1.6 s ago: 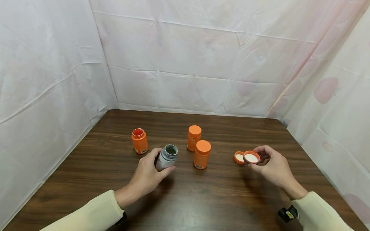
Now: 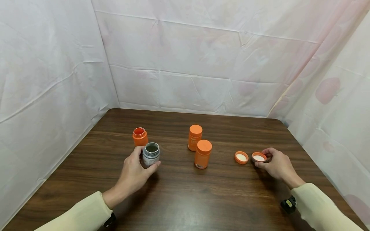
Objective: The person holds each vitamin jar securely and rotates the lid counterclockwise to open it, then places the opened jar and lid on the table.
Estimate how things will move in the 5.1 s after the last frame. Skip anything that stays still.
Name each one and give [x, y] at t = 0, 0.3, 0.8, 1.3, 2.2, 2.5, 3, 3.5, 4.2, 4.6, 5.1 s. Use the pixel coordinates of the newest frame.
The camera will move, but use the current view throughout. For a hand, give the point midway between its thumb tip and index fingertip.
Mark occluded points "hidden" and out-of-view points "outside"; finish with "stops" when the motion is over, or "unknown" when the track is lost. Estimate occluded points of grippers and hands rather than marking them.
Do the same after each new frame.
gray vitamin jar: [151, 155] [147, 154] [141, 152] [137, 151] [136, 153] stops
left hand: [152, 159] [149, 157] [141, 153] [136, 151] [135, 153] [135, 147] [141, 144] [154, 145] [171, 151] [178, 155] [188, 157]
right hand: [259, 160] [259, 161] [259, 163] [259, 161] [253, 158] [249, 159] [246, 162] [242, 166] [237, 170] [234, 173] [232, 177]

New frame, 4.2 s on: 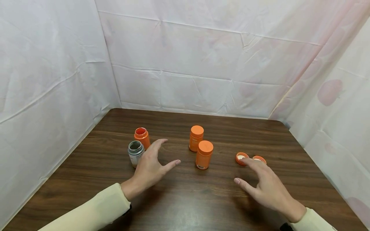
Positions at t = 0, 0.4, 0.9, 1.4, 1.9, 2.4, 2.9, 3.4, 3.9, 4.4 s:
left hand: [172, 152] [179, 156] [189, 158] [196, 157] [201, 157] [204, 157] [206, 156] [207, 156] [206, 156] [201, 158]
right hand: [238, 171] [236, 174] [233, 178] [231, 180] [230, 181] [229, 182] [227, 186] stops

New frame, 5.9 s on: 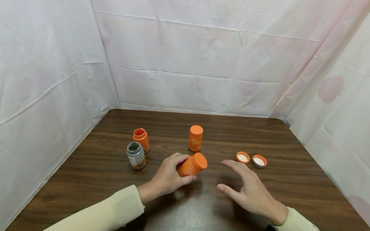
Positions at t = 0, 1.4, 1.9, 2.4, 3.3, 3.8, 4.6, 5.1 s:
orange vitamin jar: [190, 167] [193, 180] [194, 183] stops
orange jar lid: [199, 162] [205, 177] stops
left hand: [194, 170] [198, 185] [199, 188] stops
right hand: [220, 175] [208, 175] [204, 179] [203, 181] [203, 182] [203, 182] [205, 176] [205, 179]

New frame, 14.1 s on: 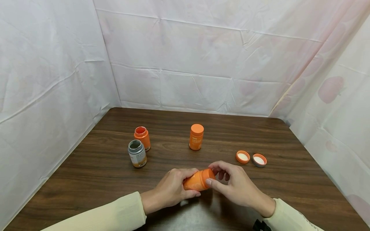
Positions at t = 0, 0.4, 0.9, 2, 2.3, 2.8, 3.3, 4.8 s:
orange jar lid: [209, 177] [209, 178] [209, 179] [209, 177] [209, 177] [209, 178] [212, 178] [222, 173]
right hand: [207, 177] [207, 178] [208, 181] [207, 175] [207, 176] [207, 178] [209, 181] [220, 175]

